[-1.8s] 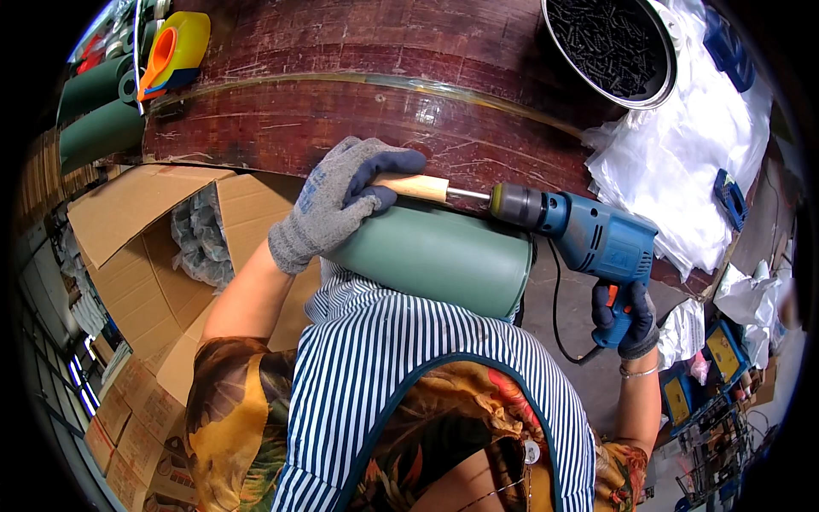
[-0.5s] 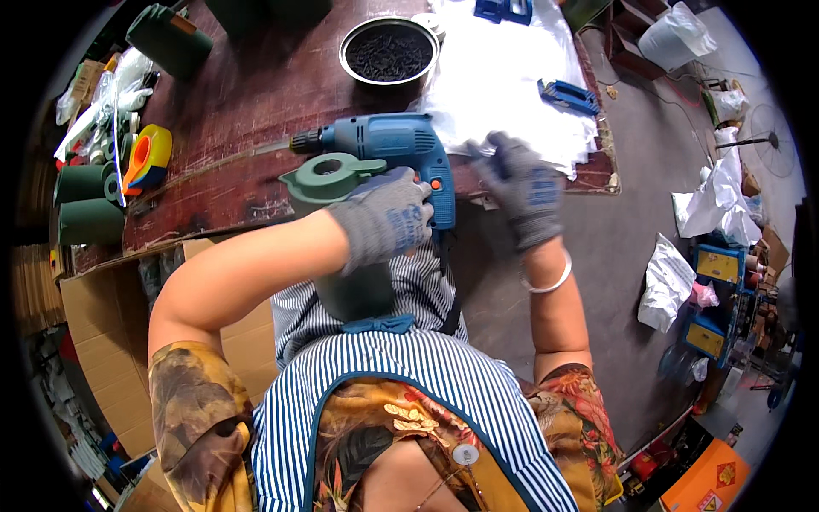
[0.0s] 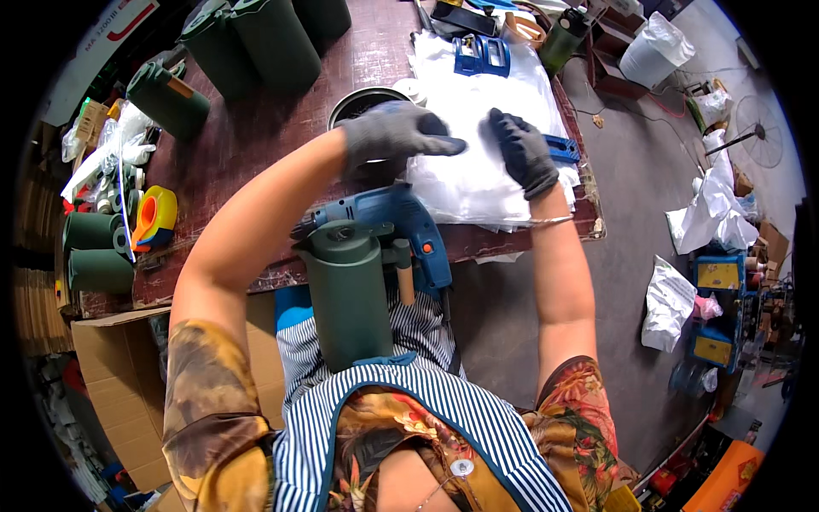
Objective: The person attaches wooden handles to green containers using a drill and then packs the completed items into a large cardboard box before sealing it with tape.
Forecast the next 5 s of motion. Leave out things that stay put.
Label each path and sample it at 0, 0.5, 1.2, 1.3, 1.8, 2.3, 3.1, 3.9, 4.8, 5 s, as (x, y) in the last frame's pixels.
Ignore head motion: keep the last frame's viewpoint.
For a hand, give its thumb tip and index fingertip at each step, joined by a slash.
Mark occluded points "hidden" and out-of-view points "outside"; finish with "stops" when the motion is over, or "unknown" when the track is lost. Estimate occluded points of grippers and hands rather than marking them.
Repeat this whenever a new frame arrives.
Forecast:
green jug with wooden handle: (349, 294) (349, 294) (309, 312) (318, 307) (234, 398) (207, 438) hidden hidden hidden hidden
clear plastic bag: (476, 154) (349, 162) (305, 307) (313, 302) (236, 401) (206, 441) hidden hidden hidden hidden
large cardboard box with red print: (141, 378) (141, 378) (141, 378) (141, 378) (141, 378) (141, 378) (196, 430) (221, 429) (174, 411) (167, 407)
left hand: (446, 152)/(435, 139) (315, 170)/(321, 154) (264, 368)/(261, 356) (237, 291)/(235, 273) (191, 424)/(171, 387) (200, 427)/(197, 422) (268, 487)/(253, 473) (261, 496)/(254, 493) (195, 506)/outside outside
right hand: (499, 120)/(490, 116) (420, 224)/(421, 212) (393, 377)/(383, 360) (382, 381)/(374, 367) (369, 372)/(355, 358) (348, 352)/(332, 337) (226, 350)/(210, 335) (245, 386)/(215, 361) (230, 414)/(204, 401) (227, 419)/(205, 407)

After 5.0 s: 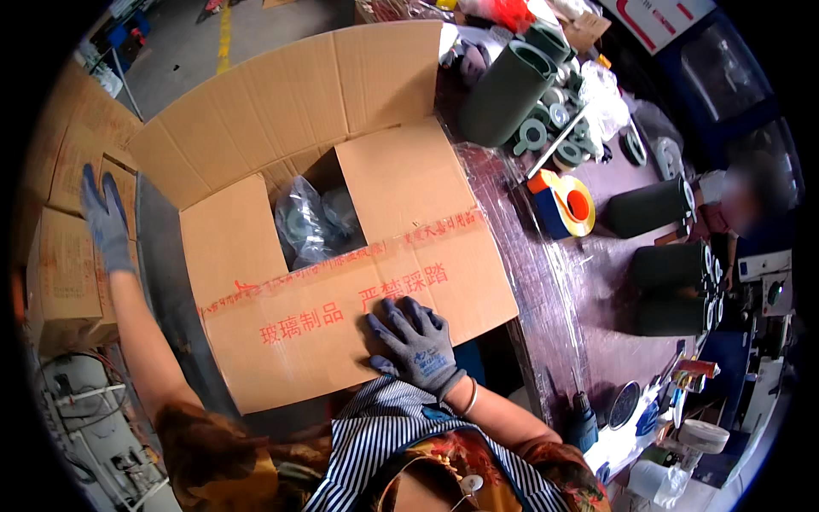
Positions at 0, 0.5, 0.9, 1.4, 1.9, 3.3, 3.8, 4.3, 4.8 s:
large cardboard box with red print: (339, 237) (344, 259) (321, 314) (328, 291) (275, 293) (337, 298) (345, 316) (346, 314) (319, 285)
blue and orange tape dispenser: (562, 205) (562, 205) (562, 205) (540, 283) (296, 302) (233, 287) (506, 327) (564, 257) (549, 254)
left hand: (100, 187)/(86, 177) (230, 298)/(199, 277) (187, 284)/(180, 275) (215, 250)/(191, 244) (205, 274)/(193, 252) (209, 244)/(192, 251) (197, 249)/(176, 247) (196, 246)/(179, 246) (207, 248)/(186, 239)
right hand: (376, 359)/(374, 318) (485, 278)/(506, 274) (504, 275)/(519, 273) (542, 300)/(544, 275) (314, 324)/(313, 290) (234, 303)/(269, 280) (501, 340)/(524, 324) (552, 275)/(581, 264) (438, 281)/(437, 296)

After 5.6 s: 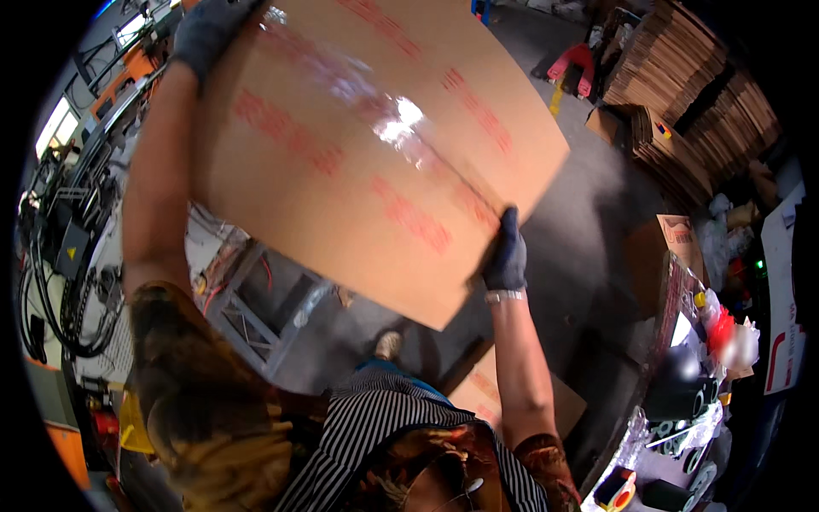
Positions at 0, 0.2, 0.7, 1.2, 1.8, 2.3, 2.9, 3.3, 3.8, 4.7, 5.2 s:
large cardboard box with red print: (377, 134) (325, 78) (308, 100) (308, 111) (308, 111) (308, 111) hidden hidden hidden hidden hidden
large cardboard box with red print: (665, 256) (665, 256) (665, 256) (665, 256) (665, 256) (665, 256) (664, 265) (678, 210) (633, 181) (624, 227) (590, 417)
left hand: (252, 11)/outside outside (245, 111)/(257, 108) (275, 219)/(285, 229) (463, 155)/(461, 166) (602, 167)/(597, 171) (621, 179)/(616, 182) (634, 155)/(629, 157) (592, 116)/(586, 129) (604, 161)/(596, 178) (608, 311)/(600, 318)
right hand: (511, 212)/(490, 202) (430, 97)/(418, 87) (316, 144)/(336, 132) (429, 232)/(433, 231) (601, 251)/(598, 250) (671, 258)/(667, 266) (660, 294)/(658, 297) (679, 197)/(678, 199) (624, 128)/(624, 131) (564, 100)/(573, 109) (632, 258)/(629, 259)

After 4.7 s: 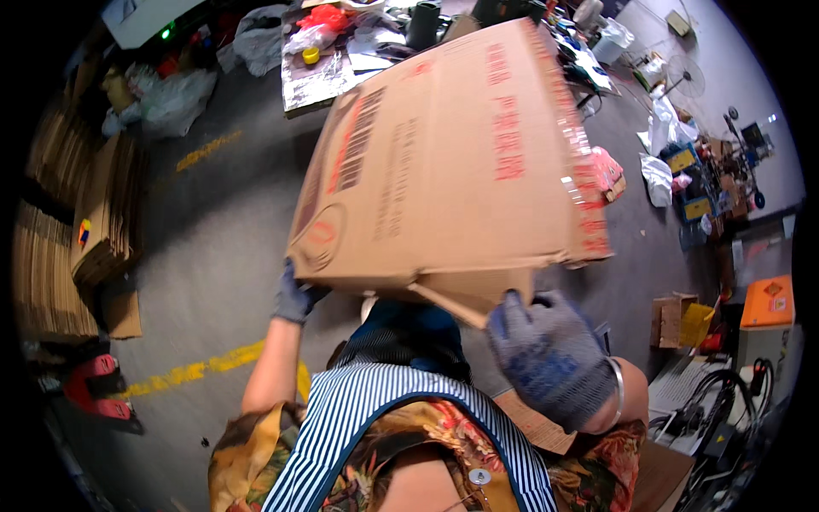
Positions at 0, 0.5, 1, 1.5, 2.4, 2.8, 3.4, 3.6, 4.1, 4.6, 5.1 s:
large cardboard box with red print: (448, 173) (543, 120) (522, 16) stops
left hand: (286, 256)/(308, 257) (452, 158)/(456, 163) (403, 78)/(415, 79) (346, 64)/(350, 68) (379, 31)/(368, 21) (377, 1)/outside outside outside outside (379, 36)/(377, 35) (379, 20)/(377, 21)
right hand: (512, 347)/(511, 322) (510, 149)/(513, 153) (416, 75)/(411, 71) (362, 47)/(355, 38) outside outside (381, 25)/(380, 27) (381, 20)/(379, 20) (385, 16)/(383, 15) (378, 22)/(379, 22) (400, 21)/(405, 23)

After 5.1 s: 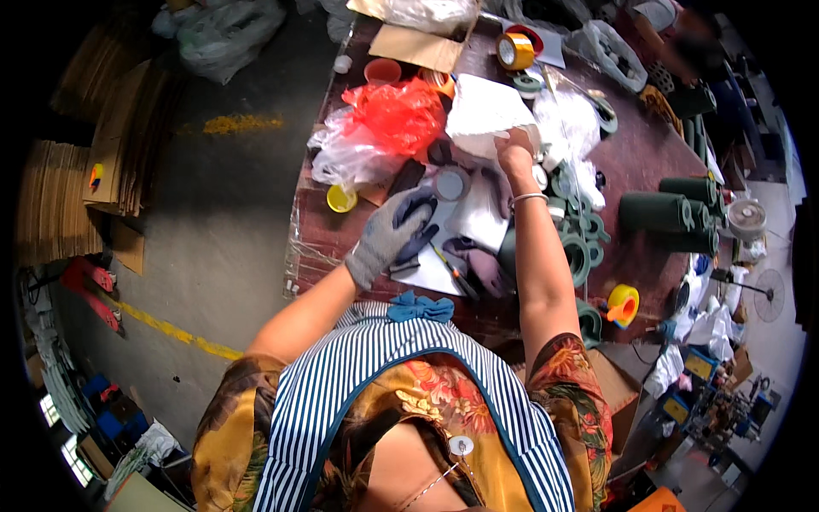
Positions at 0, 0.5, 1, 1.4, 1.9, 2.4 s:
white paper bag: (490, 115) (480, 100) (478, 100) (482, 118) stops
small round black case: hidden hidden hidden (456, 193) (417, 292) (399, 306)
left hand: (424, 215)/(425, 195) (351, 267)/(357, 256) (360, 268)/(367, 260) (387, 228)/(414, 228) (403, 272)/(421, 254) (396, 290)/(411, 280)
right hand: (495, 136)/(502, 137) (463, 95)/(472, 99) (464, 104)/(469, 100) (449, 203)/(464, 182) (421, 310)/(415, 277) (425, 227)/(420, 222)

